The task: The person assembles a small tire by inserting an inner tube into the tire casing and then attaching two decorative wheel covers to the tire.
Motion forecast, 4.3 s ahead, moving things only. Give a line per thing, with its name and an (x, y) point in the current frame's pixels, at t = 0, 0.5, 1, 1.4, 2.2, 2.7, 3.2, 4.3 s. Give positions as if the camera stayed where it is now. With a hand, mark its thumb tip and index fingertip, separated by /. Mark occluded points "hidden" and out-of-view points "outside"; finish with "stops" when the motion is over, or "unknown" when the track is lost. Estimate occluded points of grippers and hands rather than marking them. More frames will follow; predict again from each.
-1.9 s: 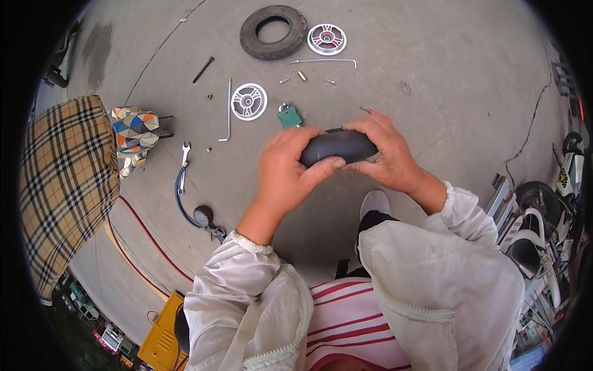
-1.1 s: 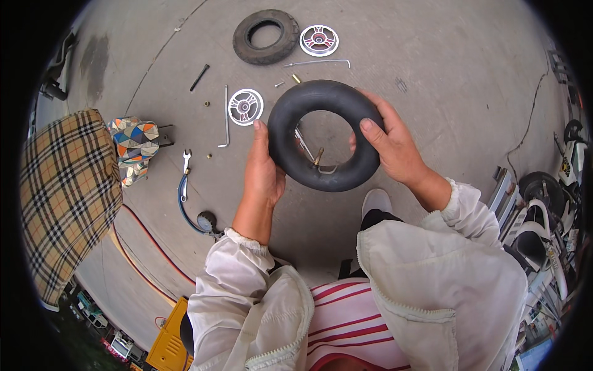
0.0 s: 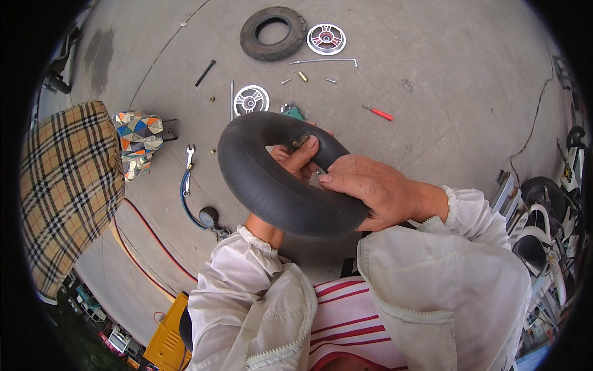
black rubber inner tube: (292, 174) (287, 185) (289, 174) (315, 129) (323, 109) (378, 142) stops
left hand: (314, 138)/(316, 127) (307, 138)/(308, 120) (313, 138)/(314, 120) (304, 140)/(312, 126) (296, 130)/(295, 116) (363, 180)/(350, 143) (365, 183)/(354, 146) (365, 180)/(356, 144)
right hand: (339, 220)/(323, 182) (336, 226)/(310, 206) (334, 219)/(315, 192) (345, 199)/(334, 144) (384, 112)/(386, 98) (361, 148)/(357, 139) (361, 145)/(362, 144) (358, 149)/(357, 144)

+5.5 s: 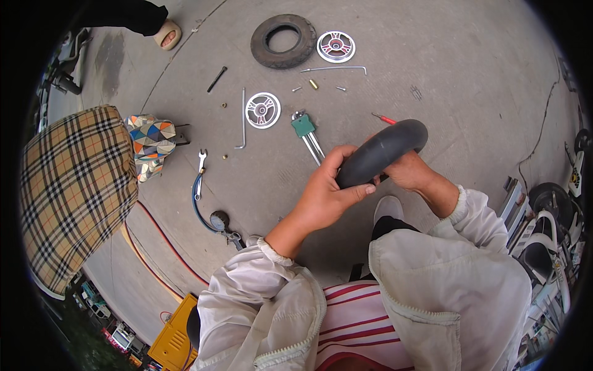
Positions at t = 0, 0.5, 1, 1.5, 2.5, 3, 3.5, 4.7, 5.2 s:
black rubber inner tube: (382, 154) (370, 147) (336, 126) (349, 118) (344, 123) (380, 123) (379, 114) (353, 144) (372, 161)
small treaded tire casing: (284, 41) (284, 41) (284, 41) (284, 41) (284, 41) (286, 40) (295, 76) (348, 145) (342, 145)
left hand: (373, 189)/(366, 155) (362, 169)/(351, 143) (304, 125)/(317, 123) (253, 136)/(250, 139) (288, 103)/(283, 99) (306, 66)/(290, 47) (255, 72)/(273, 76) (343, 163)/(334, 149) (357, 185)/(351, 166)
right hand: (367, 158)/(365, 155) (362, 160)/(358, 154) (356, 173)/(345, 139) (365, 129)/(359, 119) (369, 112)/(356, 118) (406, 117)/(392, 121) (409, 104)/(392, 110) (352, 185)/(354, 164) (359, 169)/(355, 170)

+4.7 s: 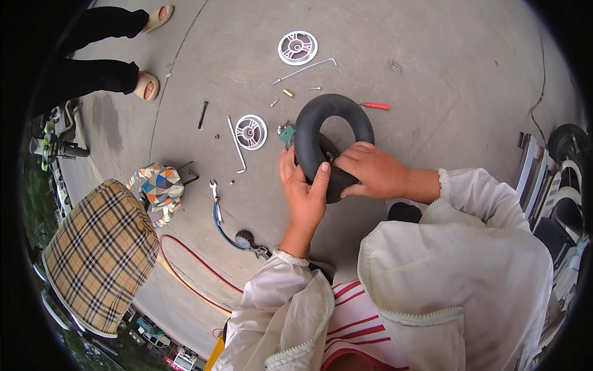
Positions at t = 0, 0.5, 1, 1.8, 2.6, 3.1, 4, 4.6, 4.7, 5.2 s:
black rubber inner tube: (335, 146) (360, 157) (358, 158) (344, 156) (338, 129) (339, 142) (330, 136) (336, 132) (339, 133) (343, 135)
small treaded tire casing: (323, 153) (316, 155) (314, 154) (306, 153) (313, 167) (310, 167) (311, 164) (307, 161) (308, 161) (314, 161)
left hand: (328, 168)/(318, 155) (349, 186)/(339, 168) (347, 187)/(337, 171) (338, 179)/(324, 164) (279, 161)/(299, 148) (281, 158)/(302, 145) (278, 155)/(301, 142) (276, 152)/(299, 141) (276, 149)/(300, 139) (282, 145)/(304, 139)
right hand: (344, 187)/(341, 166) (349, 168)/(347, 170) (346, 170)/(347, 173) (345, 174)/(332, 165) (337, 150)/(332, 133) (346, 136)/(340, 140) (318, 166)/(322, 144) (315, 195)/(326, 144) (315, 192)/(330, 144) (323, 152)/(322, 160)

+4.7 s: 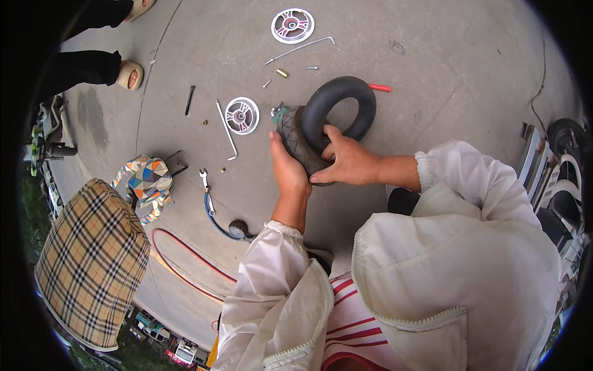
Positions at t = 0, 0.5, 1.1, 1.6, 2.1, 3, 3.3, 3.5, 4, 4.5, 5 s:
black rubber inner tube: (338, 115) (342, 118) (346, 118) (421, 115) (360, 116) (342, 96) (351, 79) (356, 78) (359, 99) (364, 94) (371, 89)
small treaded tire casing: (307, 146) (313, 146) (314, 146) (327, 115) (340, 129) (335, 120) (335, 117) (341, 114) (340, 114) (346, 105) (349, 101)
left hand: (270, 134)/(296, 122) (277, 128)/(300, 121) (292, 124)/(310, 124) (348, 163)/(336, 132) (324, 144)/(294, 129) (325, 133)/(296, 130) (328, 128)/(290, 125) (325, 109)/(314, 107) (301, 100)/(329, 95) (318, 81)/(340, 85) (317, 73)/(339, 75)
right hand: (314, 178)/(328, 127) (321, 135)/(320, 144) (326, 143)/(317, 143) (424, 116)/(409, 112) (372, 161)/(356, 139) (365, 132)/(375, 106) (367, 129)/(368, 86) (360, 115)/(356, 89) (350, 131)/(351, 119) (344, 120)/(344, 106) (350, 109)/(348, 98)

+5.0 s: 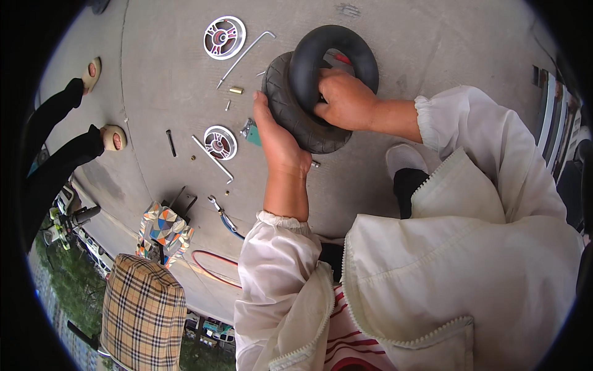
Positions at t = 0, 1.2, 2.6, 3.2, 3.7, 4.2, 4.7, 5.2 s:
black rubber inner tube: (334, 71) (338, 73) (313, 59) (306, 56) (304, 72) (300, 108) (302, 111) (294, 114)
small treaded tire casing: (307, 103) (308, 103) (296, 94) (294, 94) (282, 112) (282, 144) (296, 142) (283, 142)
left hand: (256, 91)/(286, 76) (268, 94)/(300, 82) (243, 80)/(270, 66) (241, 80)/(270, 67) (270, 129)/(288, 109) (318, 170)/(286, 154) (338, 168)/(315, 149) (316, 161)/(306, 143)
right hand: (316, 105)/(311, 92) (326, 110)/(311, 92) (331, 110)/(320, 90) (337, 132)/(312, 94) (318, 157)/(306, 118) (312, 185)/(299, 149) (337, 180)/(321, 141) (324, 178)/(304, 145)

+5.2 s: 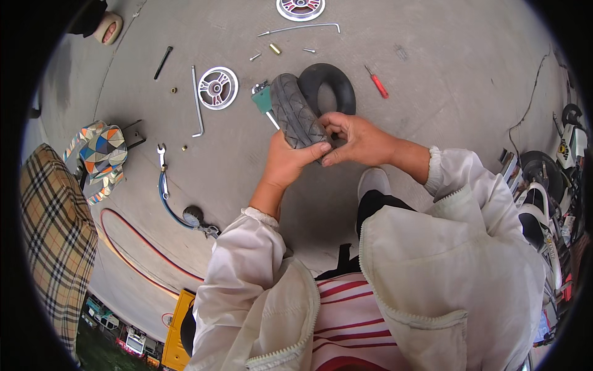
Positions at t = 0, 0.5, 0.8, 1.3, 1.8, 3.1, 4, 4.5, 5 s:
black rubber inner tube: (327, 96) (329, 98) (327, 100) (323, 99) (317, 98) (303, 98) (308, 97) (313, 99) (296, 84)
small treaded tire casing: (299, 115) (295, 116) (289, 114) (285, 112) (280, 111) (274, 111) (276, 109) (280, 105) (277, 111)
left hand: (327, 146)/(315, 128) (306, 127)/(297, 115) (289, 121)/(287, 112) (281, 117)/(279, 105) (266, 112)/(272, 104) (246, 110)/(260, 102) (254, 111)/(264, 105) (264, 106)/(269, 100) (261, 114)/(264, 107)
right hand: (325, 165)/(313, 128) (311, 161)/(303, 125) (310, 148)/(298, 127) (307, 130)/(298, 124) (301, 122)/(294, 123) (297, 116)/(285, 111) (288, 125)/(292, 113) (336, 117)/(351, 89) (305, 81)/(315, 46)

